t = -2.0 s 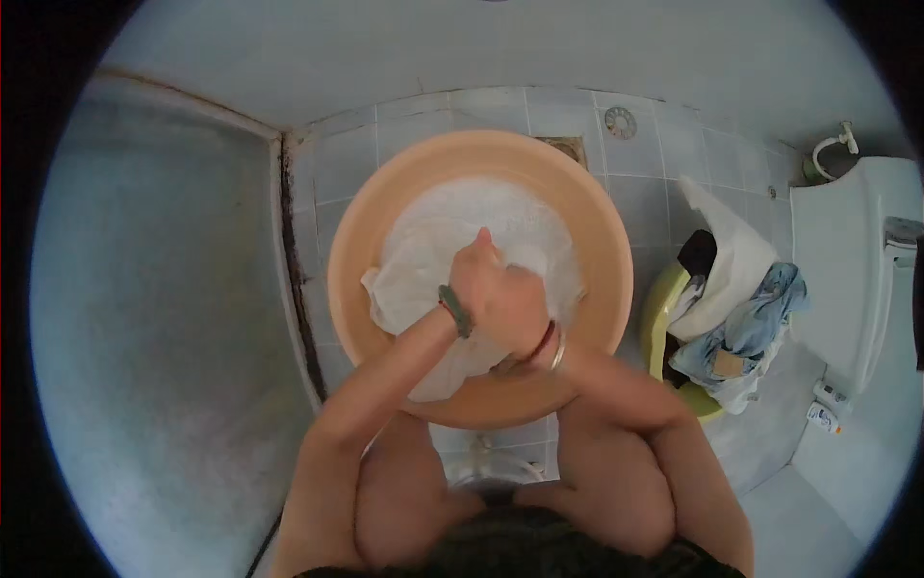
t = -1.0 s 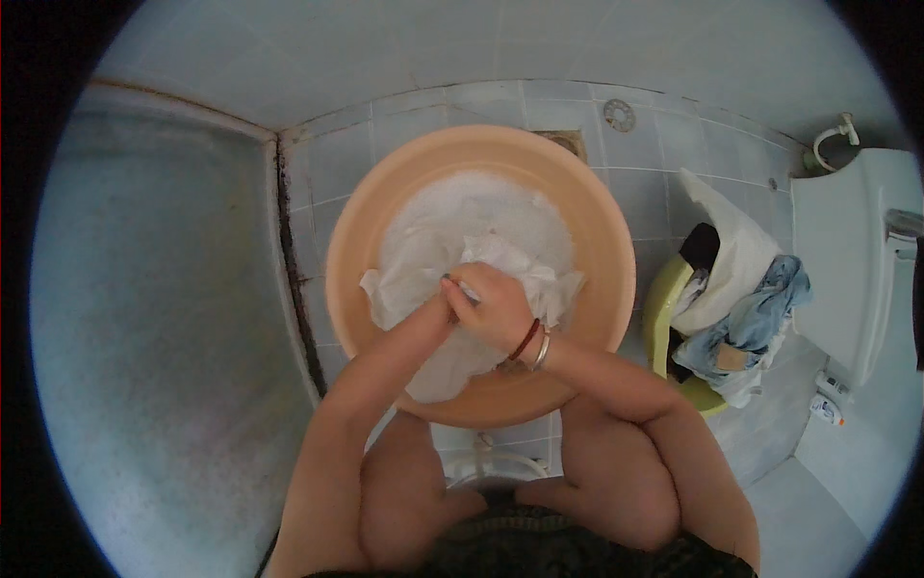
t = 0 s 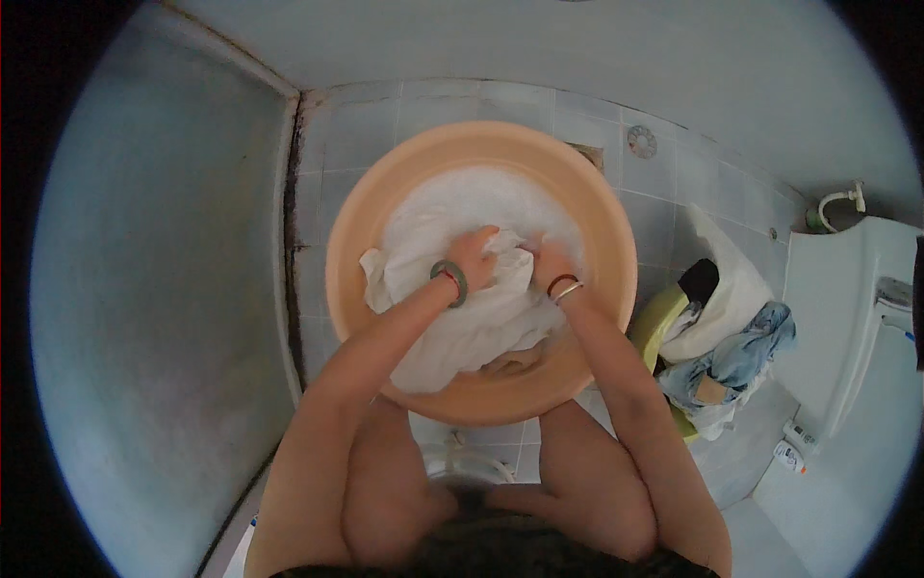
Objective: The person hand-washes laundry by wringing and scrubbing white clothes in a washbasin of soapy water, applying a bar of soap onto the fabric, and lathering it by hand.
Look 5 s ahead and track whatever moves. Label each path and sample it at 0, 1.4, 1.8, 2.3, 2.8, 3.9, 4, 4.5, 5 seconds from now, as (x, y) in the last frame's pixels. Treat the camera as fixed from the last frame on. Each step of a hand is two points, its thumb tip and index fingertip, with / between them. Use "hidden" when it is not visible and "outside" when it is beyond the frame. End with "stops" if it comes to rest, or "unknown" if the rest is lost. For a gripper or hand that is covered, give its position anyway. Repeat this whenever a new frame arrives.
white garment: (469, 311) (467, 303) (479, 370) (533, 398) (523, 426) (522, 409) (525, 400) (567, 526) (516, 494)
left hand: (490, 254)/(495, 231) (460, 251)/(461, 231) (501, 321)/(544, 296) (565, 420)/(546, 312) (503, 284)/(529, 266) (514, 493)/(508, 464) (487, 459)/(478, 435) (552, 495)/(548, 391) (455, 526)/(509, 467)
right hand: (521, 250)/(533, 241) (496, 244)/(505, 227) (574, 303)/(583, 241) (644, 258)/(648, 254) (593, 478)/(603, 421) (589, 294)/(565, 280) (598, 357)/(571, 315) (805, 523)/(818, 489) (721, 373)/(684, 306)

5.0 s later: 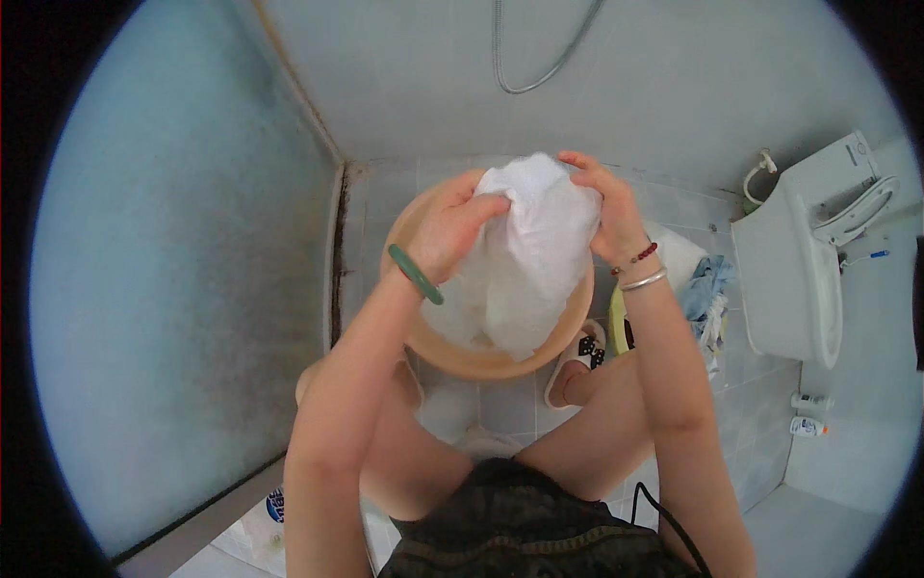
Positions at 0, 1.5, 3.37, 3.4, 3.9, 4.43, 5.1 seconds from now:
white garment: (531, 249) (487, 275) (496, 277) (499, 274) (520, 236) (489, 242) (534, 228)
left hand: (508, 203)/(522, 189) (496, 172)/(484, 198) (516, 177)/(514, 189) (516, 178)/(513, 188) (506, 141)/(532, 162) (473, 118)/(489, 140) (526, 256)/(533, 204)
right hand: (582, 167)/(566, 159) (504, 233)/(494, 208) (514, 206)/(506, 191) (505, 219)/(498, 200) (549, 128)/(553, 130) (518, 246)/(505, 215) (534, 156)/(532, 132)

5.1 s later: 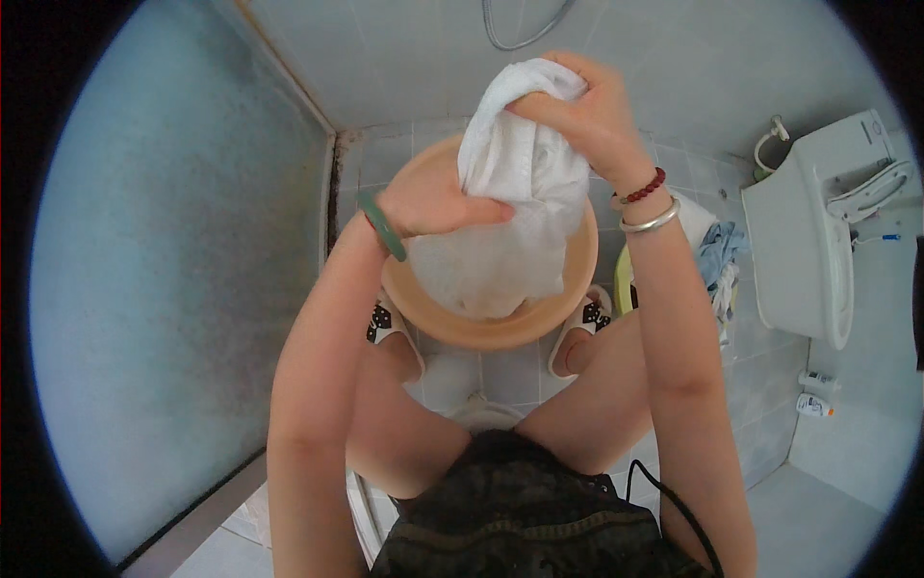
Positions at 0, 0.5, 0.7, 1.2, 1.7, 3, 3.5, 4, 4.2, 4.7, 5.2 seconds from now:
white garment: (520, 188) (515, 186) (518, 189) (517, 189) (508, 180) (488, 194) (484, 187) (466, 167) (506, 201) (517, 161) (462, 167)
left hand: (513, 219)/(521, 162) (494, 250)/(496, 199) (511, 234)/(521, 198) (503, 198)/(513, 152) (496, 135)/(506, 119) (452, 117)/(491, 125) (439, 99)/(462, 115) (457, 157)/(489, 160) (498, 170)/(502, 155) (529, 185)/(522, 177) (419, 91)/(463, 87)
right hand: (515, 107)/(513, 82) (523, 105)/(542, 86) (533, 98)/(542, 81) (557, 102)/(559, 84) (556, 94)/(534, 96) (514, 125)/(505, 142) (509, 103)/(518, 92) (453, 178)/(467, 174) (519, 95)/(529, 104) (560, 64)/(548, 65) (496, 203)/(497, 178)

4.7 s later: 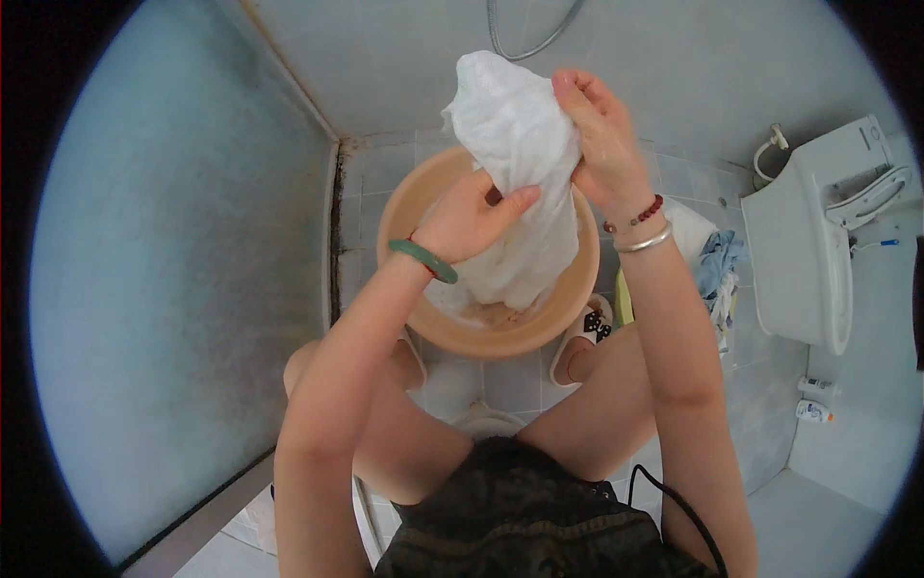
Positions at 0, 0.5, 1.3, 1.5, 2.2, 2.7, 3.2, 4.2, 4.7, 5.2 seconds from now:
white garment: (523, 173) (468, 179) (474, 173) (509, 225) (501, 212) (503, 187) (524, 215) (521, 197) (520, 209) (460, 202)
left hand: (534, 197)/(526, 188) (429, 103)/(471, 100) (489, 177)/(518, 196) (516, 171)/(537, 175) (466, 181)/(475, 175) (445, 132)/(463, 141) (504, 138)/(525, 175) (484, 161)/(491, 157) (521, 173)/(519, 184) (438, 116)/(461, 129)
right hand: (566, 79)/(554, 79) (501, 214)/(501, 189) (470, 195)/(475, 181) (538, 119)/(547, 123) (535, 147)/(510, 152) (571, 112)/(542, 117) (534, 126)/(548, 133) (588, 86)/(555, 93) (550, 103)/(526, 119) (475, 244)/(488, 195)

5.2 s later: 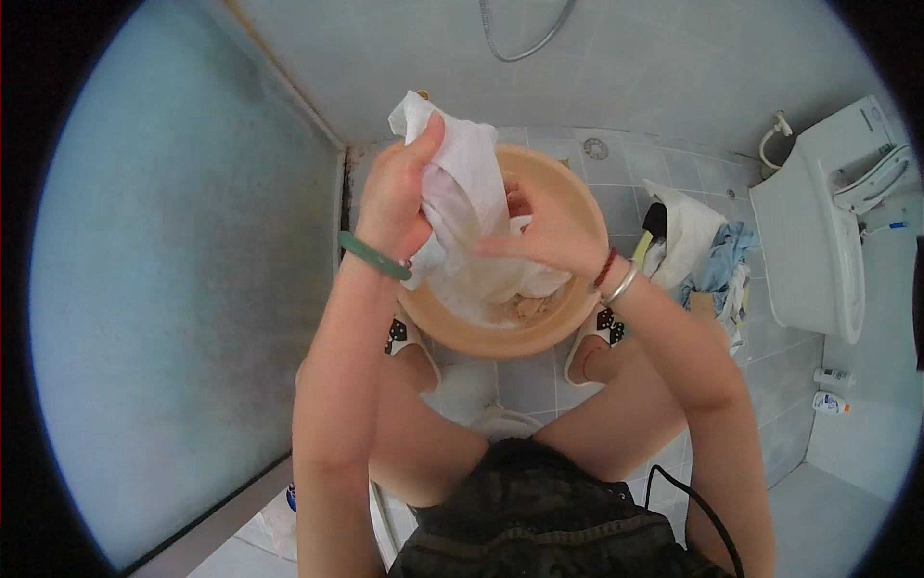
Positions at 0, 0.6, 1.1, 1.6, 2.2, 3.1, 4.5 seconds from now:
white garment: (465, 202) (499, 177) (457, 167) (514, 208) (517, 213) (471, 180) (514, 186)
left hand: (437, 118)/(461, 130) (490, 130)/(517, 168) (481, 139)/(517, 171) (499, 153)/(526, 178) (459, 129)/(488, 160) (496, 162)/(520, 167) (519, 173)/(524, 198)
right hand: (481, 244)/(494, 194) (467, 226)/(486, 227) (473, 195)/(495, 208) (519, 149)/(529, 163) (526, 162)/(537, 139) (502, 169)/(505, 154) (490, 201)/(492, 210)

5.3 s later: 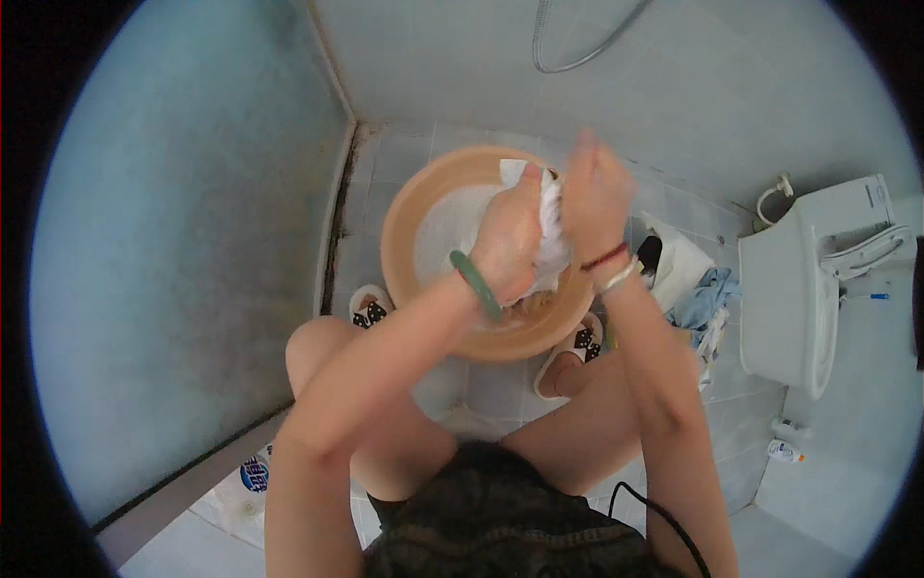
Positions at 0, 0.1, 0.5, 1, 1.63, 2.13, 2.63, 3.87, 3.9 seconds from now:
white garment: (546, 224) (529, 211) (537, 210) (532, 217) (545, 274) (520, 256) (527, 285) (484, 191) (485, 194)
left hand: (542, 172)/(571, 193) (520, 166)/(550, 177) (513, 124)/(551, 159) (520, 160)/(532, 143) (546, 226)/(565, 224) (511, 146)/(507, 181) (536, 179)/(542, 198) (482, 98)/(495, 115) (479, 99)/(489, 114)
right hand: (539, 170)/(551, 179) (550, 165)/(554, 172) (594, 137)/(585, 168) (587, 165)/(568, 177) (574, 173)/(547, 188) (521, 171)/(534, 185) (533, 177)/(535, 212) (514, 235)/(509, 216) (518, 234)/(508, 220)

